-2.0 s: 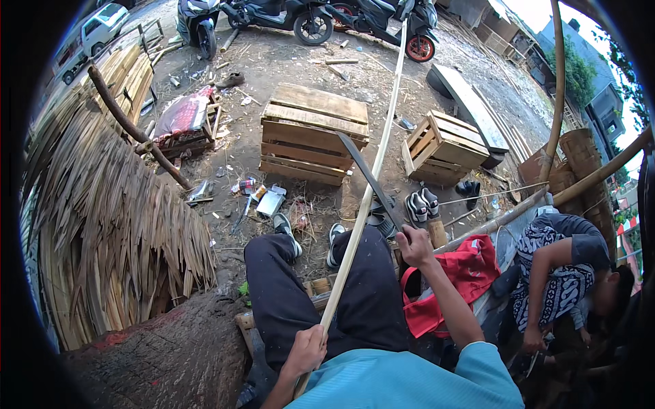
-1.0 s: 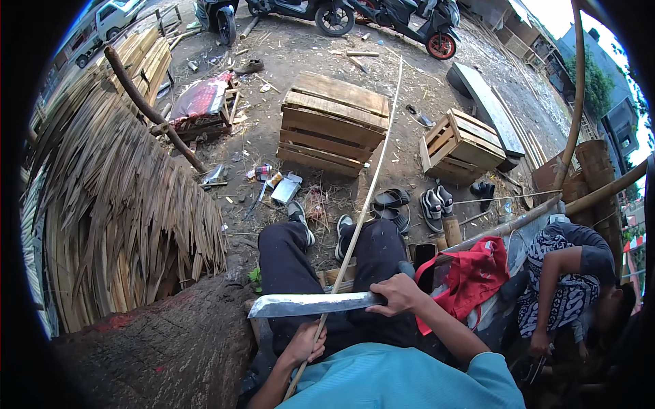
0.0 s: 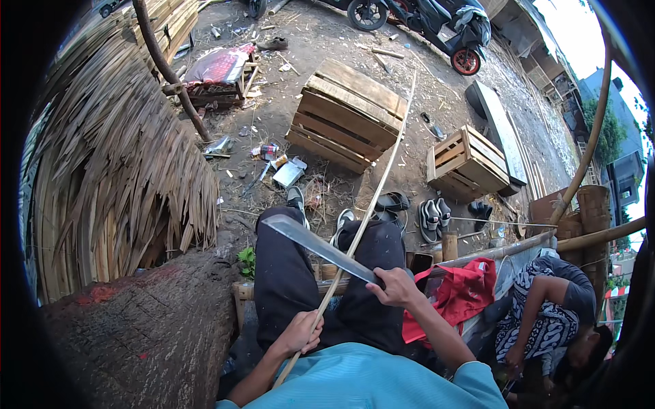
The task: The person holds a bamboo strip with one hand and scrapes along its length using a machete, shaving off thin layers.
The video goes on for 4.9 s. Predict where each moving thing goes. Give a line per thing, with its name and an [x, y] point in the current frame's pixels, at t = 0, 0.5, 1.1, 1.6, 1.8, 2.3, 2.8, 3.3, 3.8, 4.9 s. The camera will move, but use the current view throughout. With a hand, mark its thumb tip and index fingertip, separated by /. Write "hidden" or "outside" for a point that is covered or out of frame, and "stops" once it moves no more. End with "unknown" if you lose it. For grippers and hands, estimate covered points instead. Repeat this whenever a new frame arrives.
long pale bamboo strip: [367, 217] [375, 231] [373, 208] [357, 192] [359, 190] [370, 160] [362, 175] [362, 187] [360, 191] [358, 168]
machete: [333, 255] [375, 208] [317, 291] [343, 251] [346, 247] [364, 232] [357, 244] [319, 247] [295, 268] [284, 271]
left hand: [316, 307]/[318, 326] [320, 322]/[320, 341] [318, 307]/[314, 321] [323, 282]/[326, 276] [319, 306]/[324, 307] [349, 248]/[347, 250] [323, 254]/[339, 265] [323, 267]/[333, 287] [299, 281]/[307, 302] [276, 270]/[280, 287]
right hand: [368, 283]/[381, 275] [392, 246]/[400, 251] [356, 312]/[369, 302] [363, 280]/[371, 283] [365, 275]/[371, 281] [380, 265]/[380, 279] [376, 272]/[380, 287] [352, 283]/[363, 278] [340, 293]/[351, 283] [323, 298]/[330, 287]

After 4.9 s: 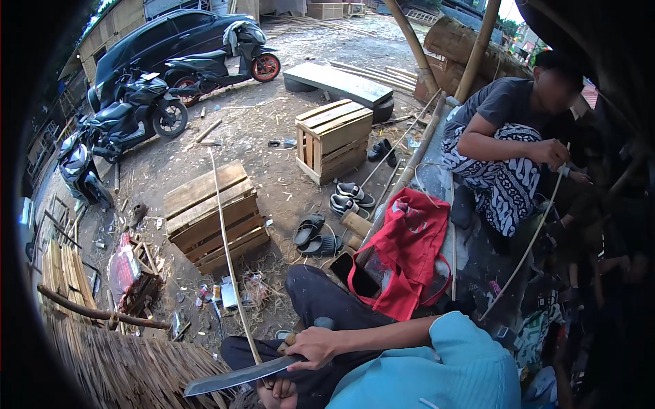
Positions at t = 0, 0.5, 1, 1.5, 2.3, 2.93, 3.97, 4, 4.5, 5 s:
long pale bamboo strip: [229, 264] [237, 257] [233, 266] [229, 254] [227, 251] [232, 254] [234, 282] [233, 282] [235, 287] [233, 288]
machete: [253, 373] [238, 349] [256, 362] [278, 371] [257, 366] [240, 360] [249, 370] [245, 351] [246, 348] [254, 392]
left hand: [259, 373]/[268, 382] [263, 370]/[269, 381] [265, 365]/[279, 381] [256, 371]/[262, 378] [244, 361]/[251, 370] [251, 362]/[259, 370] [259, 370]/[279, 383] [260, 370]/[281, 384] [267, 379]/[288, 389] [258, 382]/[270, 379]
right hand: [293, 367]/[297, 352] [290, 353]/[295, 339] [301, 362]/[303, 348] [286, 377]/[288, 362] [272, 371]/[276, 361] [283, 356]/[285, 341] [299, 357]/[297, 342] [295, 349]/[297, 336] [296, 355]/[296, 341] [308, 381]/[304, 367]

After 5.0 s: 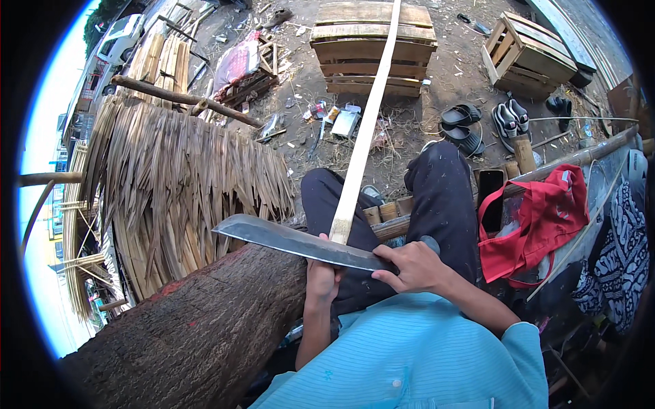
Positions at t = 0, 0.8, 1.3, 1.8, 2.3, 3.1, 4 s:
machete: [310, 246] [313, 227] [308, 267] [312, 233] [315, 230] [315, 251] [312, 241]
left hand: [322, 236]/[337, 241] [321, 231]/[340, 247] [328, 231]/[329, 256] [328, 243]/[328, 264] [333, 243]/[330, 263] [333, 238]/[340, 264] [327, 247]/[323, 265]
right hand: [374, 270]/[379, 252] [371, 260]/[380, 240] [370, 270]/[379, 251] [369, 258]/[380, 238] [374, 255]/[385, 236] [382, 254]/[388, 234] [372, 255]/[381, 236]

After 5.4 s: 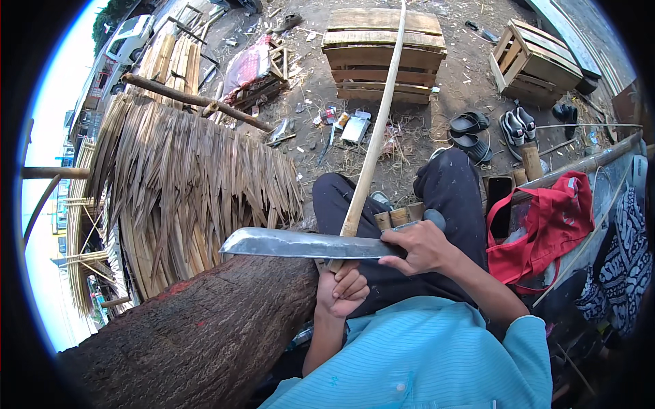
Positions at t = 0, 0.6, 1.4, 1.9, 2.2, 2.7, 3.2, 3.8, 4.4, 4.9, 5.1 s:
machete: [318, 245] [321, 256] [323, 262] [337, 210] [330, 238] [327, 233] [315, 273] [317, 231] [319, 242] [317, 252] [309, 248]
left hand: [338, 252]/[335, 271] [345, 257]/[341, 277] [340, 249]/[342, 274] [340, 248]/[340, 279] [338, 247]/[343, 276] [337, 254]/[353, 275] [333, 263]/[345, 267] [323, 254]/[338, 274] [327, 258]/[341, 278] [327, 258]/[334, 275] [326, 259]/[330, 275]
right hand: [381, 257]/[388, 238] [388, 264]/[394, 245] [388, 267]/[392, 248] [395, 245]/[401, 228] [392, 255]/[398, 236] [386, 263]/[393, 247] [378, 281]/[385, 262] [372, 265]/[379, 250] [379, 261]/[382, 242] [376, 270]/[381, 254] [370, 274]/[376, 259]

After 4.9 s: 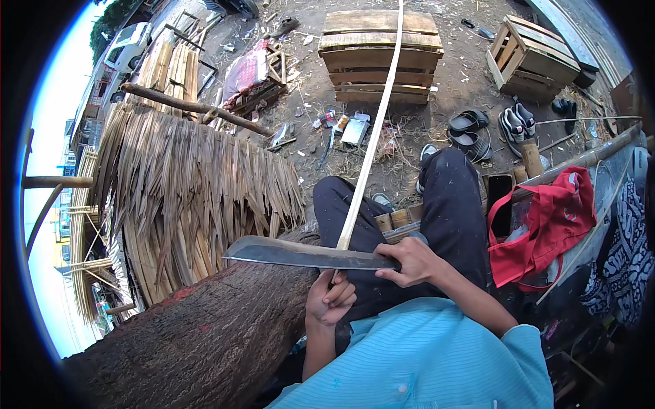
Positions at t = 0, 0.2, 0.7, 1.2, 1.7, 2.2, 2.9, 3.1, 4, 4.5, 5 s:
long pale bamboo strip: [372, 144] [372, 144] [374, 141] [376, 141] [375, 140] [373, 139] [365, 141] [375, 138] [389, 140] [378, 148] [382, 150]
machete: [318, 257] [310, 253] [320, 269] [321, 269] [323, 265] [320, 260] [342, 170] [329, 234] [335, 255] [325, 278] [341, 250]
left hand: [328, 262]/[335, 279] [327, 263]/[331, 279] [328, 257]/[348, 262] [335, 257]/[345, 262] [338, 249]/[350, 258] [337, 248]/[343, 244] [318, 256]/[342, 260] [339, 250]/[355, 257] [357, 242]/[370, 248] [344, 264]/[352, 274] [348, 263]/[356, 274]
right hand: [377, 273]/[381, 256] [371, 277]/[377, 261] [375, 285]/[383, 267] [380, 283]/[388, 268] [377, 277]/[386, 262] [376, 269]/[389, 252] [389, 216]/[395, 210] [386, 265]/[392, 250] [386, 274]/[402, 260] [380, 277]/[393, 258] [395, 257]/[411, 243]

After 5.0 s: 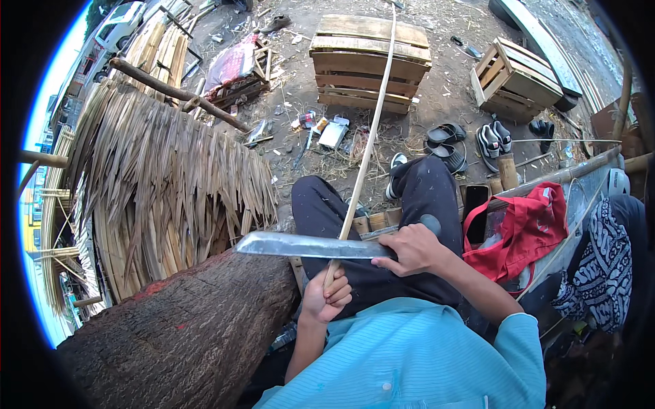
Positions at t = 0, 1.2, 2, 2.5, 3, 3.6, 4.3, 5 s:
long pale bamboo strip: [368, 150] [382, 110] [385, 109] [382, 109] [379, 128] [371, 132] [376, 135] [381, 129]
machete: [320, 247] [330, 258] [351, 213] [344, 231] [349, 209] [359, 175] [359, 189] [383, 148]
left hand: [327, 260]/[335, 272] [345, 241]/[355, 250] [355, 242]/[365, 254] [348, 245]/[356, 258] [338, 255]/[346, 269] [329, 252]/[336, 267] [328, 257]/[339, 274] [336, 252]/[345, 271]
right hand: [375, 255]/[391, 243] [378, 271]/[385, 255] [394, 229]/[410, 217] [392, 237]/[401, 226] [396, 227]/[406, 216] [395, 214]/[410, 212] [409, 207]/[420, 201] [409, 186]/[422, 190]

